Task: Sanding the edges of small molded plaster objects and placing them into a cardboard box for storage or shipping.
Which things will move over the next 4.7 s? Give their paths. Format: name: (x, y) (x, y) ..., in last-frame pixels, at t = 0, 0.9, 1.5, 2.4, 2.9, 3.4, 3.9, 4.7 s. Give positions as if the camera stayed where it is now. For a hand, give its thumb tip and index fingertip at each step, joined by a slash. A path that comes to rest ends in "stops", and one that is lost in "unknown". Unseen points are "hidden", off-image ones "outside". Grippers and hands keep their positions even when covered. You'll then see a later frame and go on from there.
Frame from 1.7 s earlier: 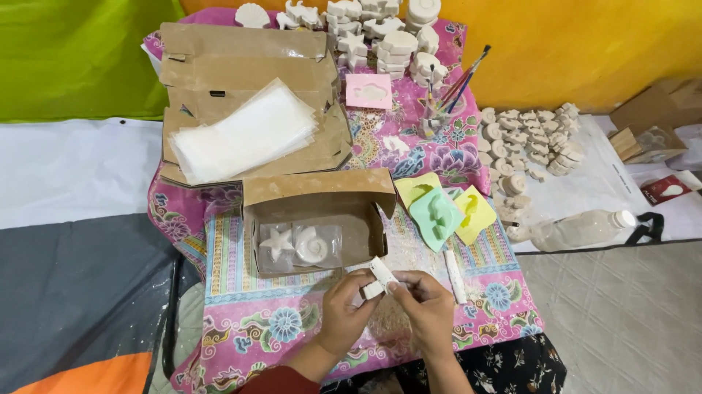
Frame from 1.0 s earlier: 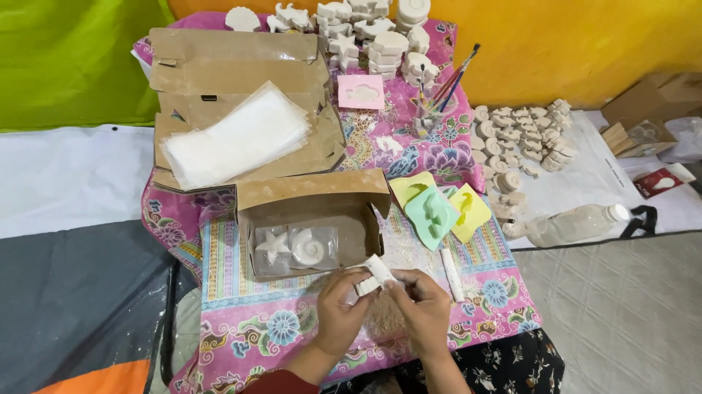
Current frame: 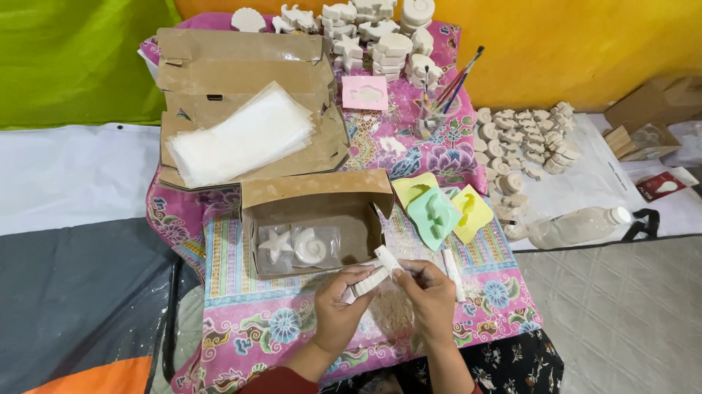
white plaster shell: (371, 281) (366, 277) (357, 274) (363, 279) (370, 274) (367, 278) (374, 270) (373, 267)
rolled white sandpaper: (389, 263) (394, 262) (375, 264) (372, 262) (391, 248) (369, 259) (358, 269) (360, 265)
left hand: (379, 290)/(371, 273) (373, 285)/(363, 276) (368, 278)/(360, 270) (351, 267)/(364, 254) (354, 268)/(373, 254) stops
right hand: (397, 271)/(399, 262) (396, 274)/(402, 261) (379, 277)/(385, 263) (380, 277)/(385, 270) (390, 264)/(394, 260) (371, 273)/(378, 266) (367, 283)/(372, 278) (371, 278)/(375, 276)

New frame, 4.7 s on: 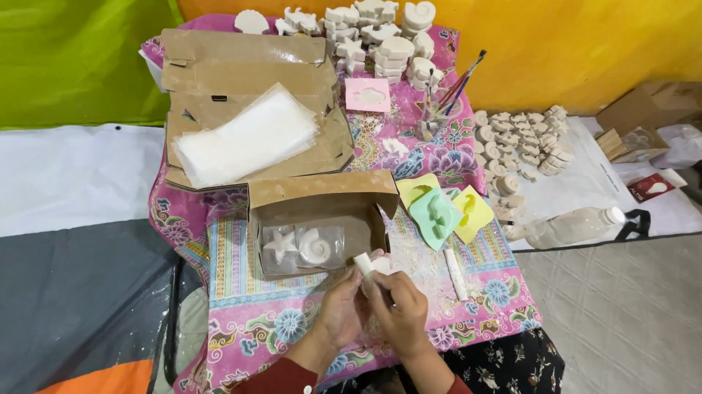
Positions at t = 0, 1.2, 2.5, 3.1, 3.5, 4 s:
rolled white sandpaper: (365, 267) (370, 274) (402, 251) (384, 270) (391, 264) (385, 269)
left hand: (361, 271)/(377, 258) (354, 268)/(374, 253) (377, 285)/(375, 258) (383, 289)/(381, 270) (375, 291)/(378, 267) (377, 285)/(370, 274)
right hand: (376, 280)/(380, 278) (378, 288)/(384, 288) (403, 266)/(406, 263) (388, 291)/(391, 284) (401, 274)/(401, 268) (396, 277)/(397, 269)

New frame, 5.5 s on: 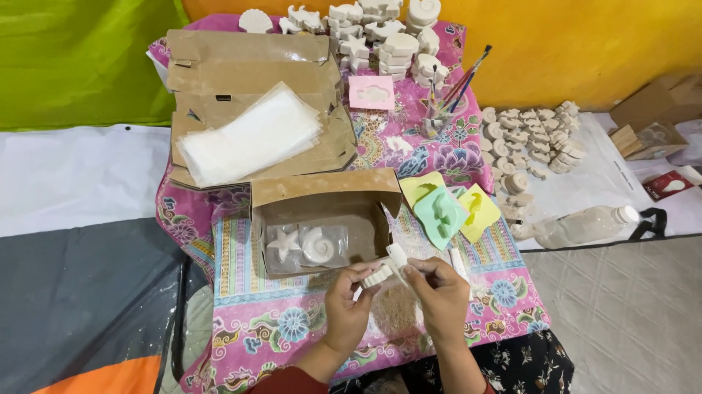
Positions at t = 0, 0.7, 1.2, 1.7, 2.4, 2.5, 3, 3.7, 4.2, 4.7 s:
rolled white sandpaper: (399, 259) (393, 268) (386, 266) (402, 262) (383, 270) (383, 272) (398, 262) (385, 268) (393, 262) (385, 267)
right hand: (405, 271)/(406, 266) (401, 278)/(400, 271) (396, 278)/(397, 269) (409, 272)/(410, 265) (392, 281)/(391, 275) (393, 281)/(393, 275) (406, 270)/(407, 265) (395, 278)/(398, 268) (399, 274)/(400, 266) (393, 278)/(394, 269)

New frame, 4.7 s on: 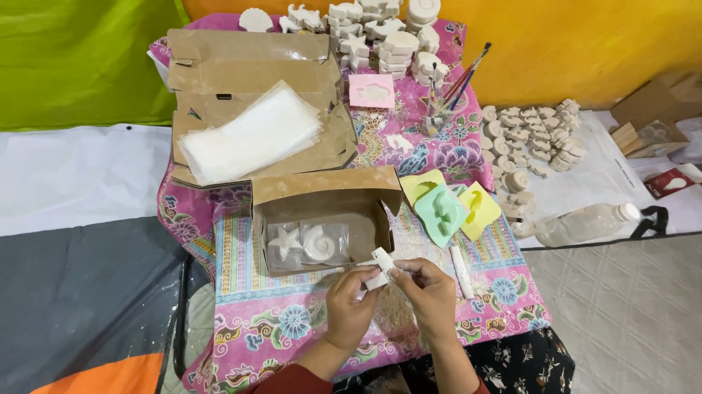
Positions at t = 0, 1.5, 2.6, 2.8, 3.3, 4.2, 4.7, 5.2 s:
rolled white sandpaper: (386, 263) (388, 260) (404, 253) (394, 265) (394, 259) (386, 260) (380, 260) (381, 257)
right hand: (394, 273)/(394, 264) (394, 272)/(398, 265) (408, 258)/(409, 249) (397, 264)/(397, 252) (400, 264)/(400, 251) (393, 269)/(392, 256) stops

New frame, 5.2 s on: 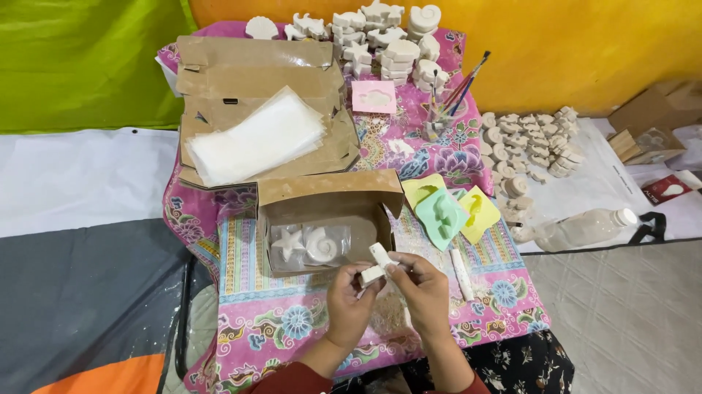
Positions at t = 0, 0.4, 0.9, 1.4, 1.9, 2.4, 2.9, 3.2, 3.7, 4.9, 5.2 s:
rolled white sandpaper: (383, 258) (384, 256) (381, 252) (383, 255) (402, 246) (391, 258) (384, 260) (390, 262) (396, 257) (395, 261) (378, 265)
left hand: (381, 282)/(373, 269) (381, 277)/(366, 263) (375, 275)/(370, 253) (381, 279)/(373, 251) (381, 278)/(373, 252) (377, 276)/(366, 252) (368, 272)/(364, 251) (379, 279)/(371, 262) (383, 281)/(374, 272) (378, 281)/(370, 268) (380, 284)/(370, 276)
right hand: (391, 268)/(390, 256) (387, 269)/(389, 253) (385, 268)/(387, 250) (390, 269)/(392, 252) (402, 261)/(404, 247) (391, 276)/(395, 262) (384, 276)/(391, 259) (393, 275)/(394, 257) (401, 271)/(401, 256) (399, 270)/(402, 256) (383, 281)/(386, 265)

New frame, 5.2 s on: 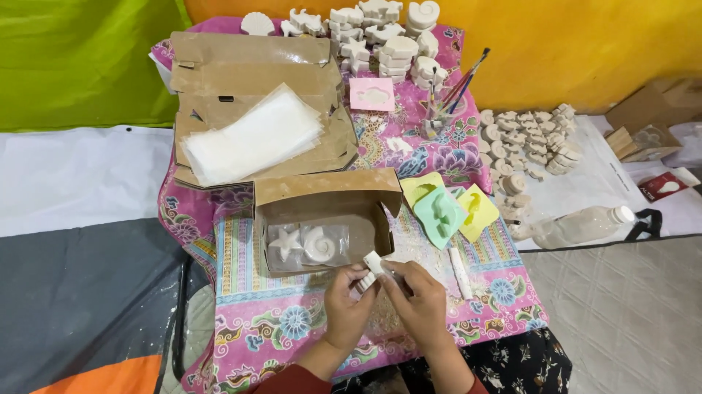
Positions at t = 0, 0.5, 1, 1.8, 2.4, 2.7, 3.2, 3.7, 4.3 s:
white plaster shell: (366, 281) (370, 270) (366, 268) (365, 271) (375, 275) (377, 275) (374, 278) (373, 285) (382, 271)
rolled white sandpaper: (376, 265) (396, 256) (389, 257) (386, 262) (400, 263) (402, 258) (389, 273) (383, 271) (375, 275)
left hand: (379, 284)/(369, 275) (376, 279)/(363, 270) (372, 272)/(358, 265) (369, 272)/(357, 259) (374, 276)/(374, 260) (374, 275)/(376, 258) (374, 276)/(378, 256) (371, 274)/(382, 272) (365, 266)/(391, 259)
right hand: (382, 280)/(384, 264) (398, 268)/(400, 255) (389, 273)/(395, 255) (390, 278)/(396, 257) (404, 280)/(404, 263) (406, 275)/(406, 258) (397, 285)/(395, 269) (389, 286)/(388, 267) (384, 289)/(387, 269)

